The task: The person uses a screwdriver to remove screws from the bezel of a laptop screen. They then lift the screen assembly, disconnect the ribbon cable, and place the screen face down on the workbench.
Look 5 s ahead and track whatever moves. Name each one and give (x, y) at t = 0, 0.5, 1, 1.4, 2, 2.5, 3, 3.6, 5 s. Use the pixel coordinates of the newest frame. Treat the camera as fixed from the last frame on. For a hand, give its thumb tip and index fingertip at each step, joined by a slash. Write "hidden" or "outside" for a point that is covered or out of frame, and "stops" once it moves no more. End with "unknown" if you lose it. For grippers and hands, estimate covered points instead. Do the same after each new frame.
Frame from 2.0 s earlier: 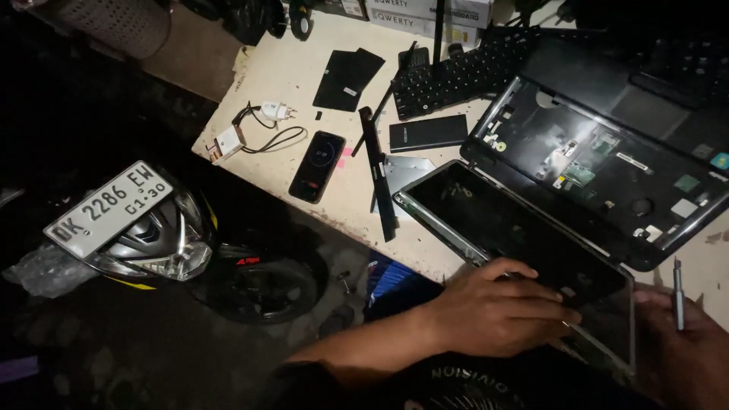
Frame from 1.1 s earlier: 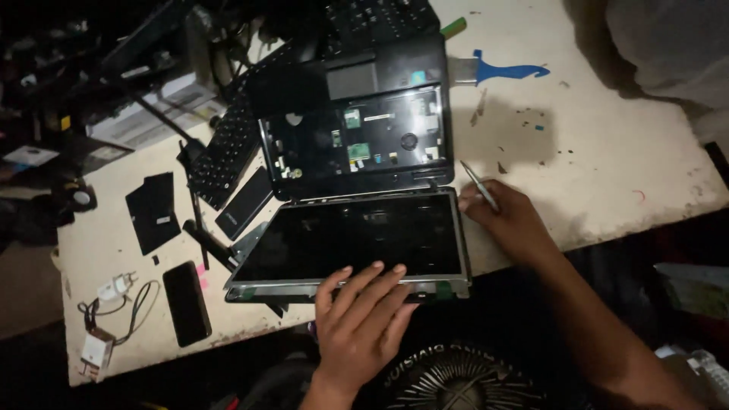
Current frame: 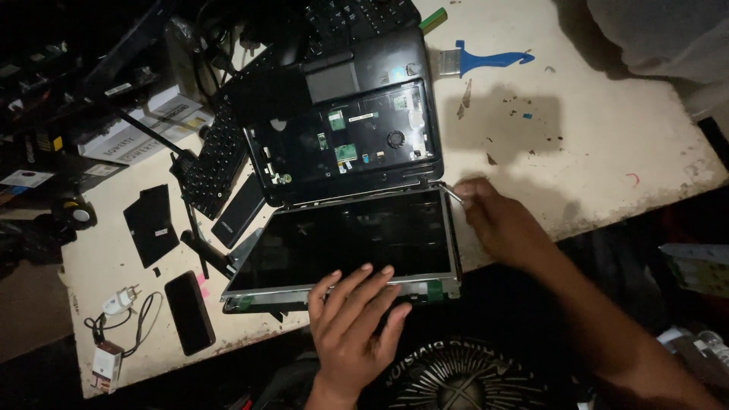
silver precision screwdriver: (453, 194) (462, 183) (458, 191) (453, 195) (457, 202) (468, 186) (467, 193) (461, 190) (482, 193)
right hand: (465, 201)/(462, 193) (471, 183)/(455, 179) (461, 195)/(448, 189) (461, 200)/(447, 195) (464, 209)/(449, 199) (474, 191)/(457, 177) (475, 201)/(463, 191) (477, 199)/(463, 194) (487, 176)/(488, 176)

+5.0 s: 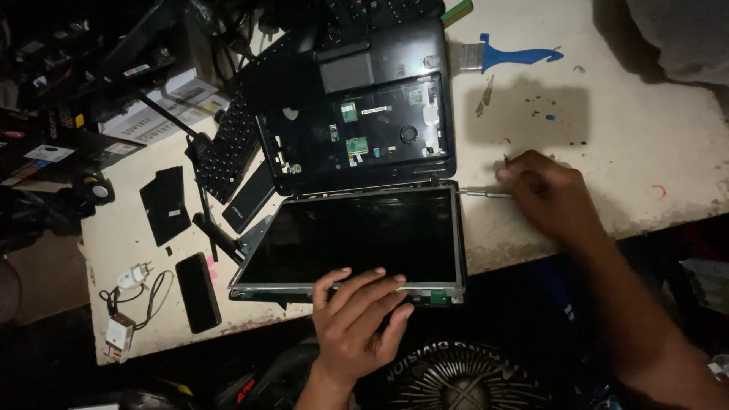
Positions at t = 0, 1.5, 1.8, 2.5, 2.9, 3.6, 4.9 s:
silver precision screwdriver: (497, 195) (505, 188) (504, 188) (505, 189) (500, 191) (488, 194) (476, 185)
right hand: (504, 178)/(504, 178) (501, 195)/(513, 180) (501, 199)/(501, 184) (500, 203)/(502, 182) (500, 205)/(493, 185) (495, 203)/(468, 187) (458, 195)/(458, 196)

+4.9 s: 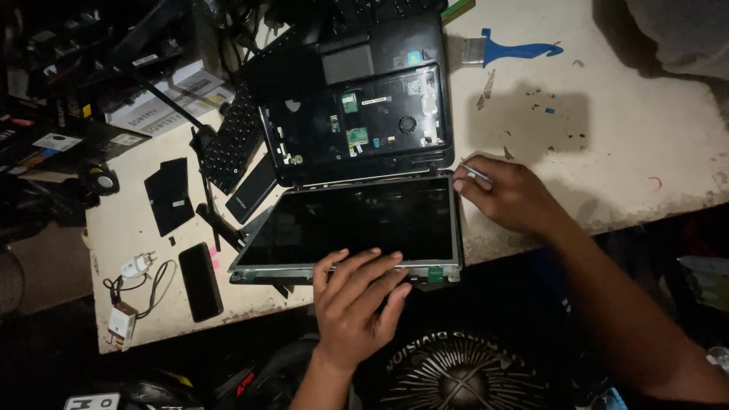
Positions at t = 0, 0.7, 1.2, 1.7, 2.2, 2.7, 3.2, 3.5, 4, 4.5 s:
silver precision screwdriver: (477, 174) (486, 166) (486, 168) (486, 166) (475, 157) (477, 158) (488, 164) (483, 164) (474, 165) (469, 172)
right hand: (459, 184)/(459, 186) (458, 184)/(458, 175) (461, 178)/(453, 180) (457, 181)/(456, 181) (458, 178)/(459, 171) (458, 175)/(459, 165) (459, 176)/(457, 183) (456, 182)/(456, 181) (457, 185)/(457, 183) (462, 189)/(464, 183)

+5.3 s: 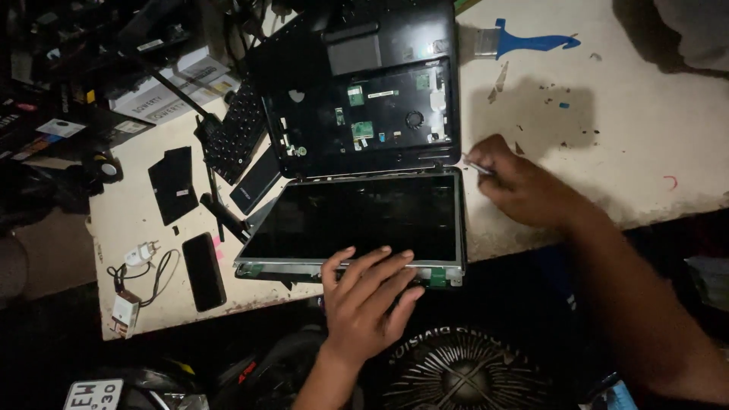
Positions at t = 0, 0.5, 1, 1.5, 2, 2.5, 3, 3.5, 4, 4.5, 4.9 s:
silver precision screwdriver: (481, 169) (464, 178) (467, 177) (479, 171) (496, 161) (494, 156) (488, 160) (487, 160) (488, 162) (488, 170) (485, 176)
right hand: (484, 184)/(474, 164) (473, 180)/(462, 177) (471, 187)/(461, 172) (475, 176)/(463, 172) (466, 179)/(473, 160) (463, 174)/(475, 158) (461, 168)/(459, 170) (461, 170)/(458, 169) (459, 167)/(460, 167) (461, 188)/(456, 177) (460, 194)/(457, 184)

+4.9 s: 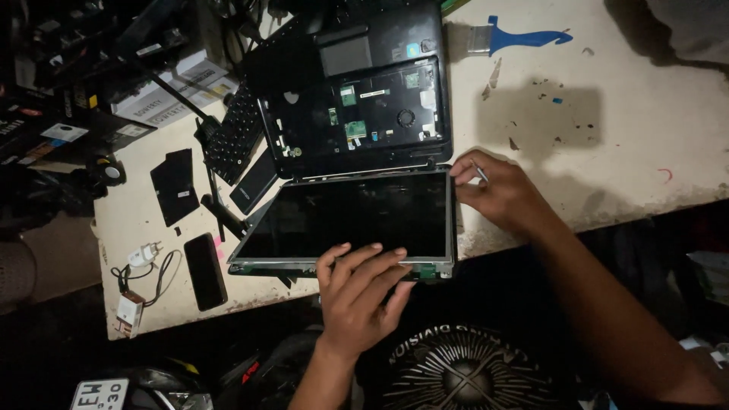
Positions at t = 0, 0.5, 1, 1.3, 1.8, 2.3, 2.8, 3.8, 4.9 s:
silver precision screwdriver: (480, 172) (472, 172) (482, 166) (492, 158) (477, 43) (555, 121) (571, 128) hidden (563, 161)
black laptop body without keyboard: (351, 100) (351, 100) (351, 100) (351, 107) (363, 125) (425, 119) (427, 118) (429, 190) (442, 200)
laptop screen panel with silver frame: (350, 218) (348, 218) (346, 220) (343, 230) (320, 253) (335, 239) (337, 230) (272, 164) (328, 134)
left hand: (411, 279)/(410, 270) (409, 280)/(408, 271) (411, 280)/(407, 269) (408, 296)/(400, 282) (387, 328)/(376, 317) (320, 328)/(309, 321) (385, 335)/(368, 277) (281, 266)/(277, 239) (306, 248)/(305, 234)
right hand: (455, 191)/(452, 181) (458, 198)/(458, 188) (456, 177)/(452, 178) (464, 153)/(469, 151) (429, 48)/(436, 66) (501, 99)/(500, 102) (526, 108)/(519, 109) (459, 321)/(461, 258) (532, 155)/(541, 136)

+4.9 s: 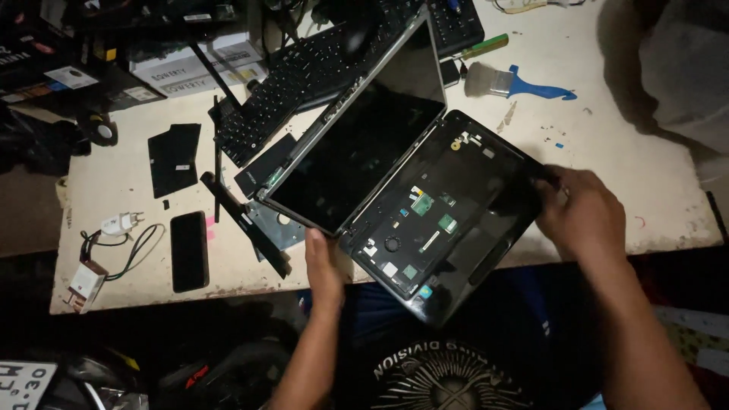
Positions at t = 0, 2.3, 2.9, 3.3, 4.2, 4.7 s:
silver precision screwdriver: (565, 194) (539, 180) stops
laptop screen panel with silver frame: (359, 131) (427, 94) (421, 92) (426, 92) (424, 99) (421, 90)
left hand: (315, 236)/(308, 227) (324, 149)/(342, 146) (319, 147)/(338, 143) (320, 147)/(339, 143) (330, 151)/(345, 158) (331, 135)/(345, 145)

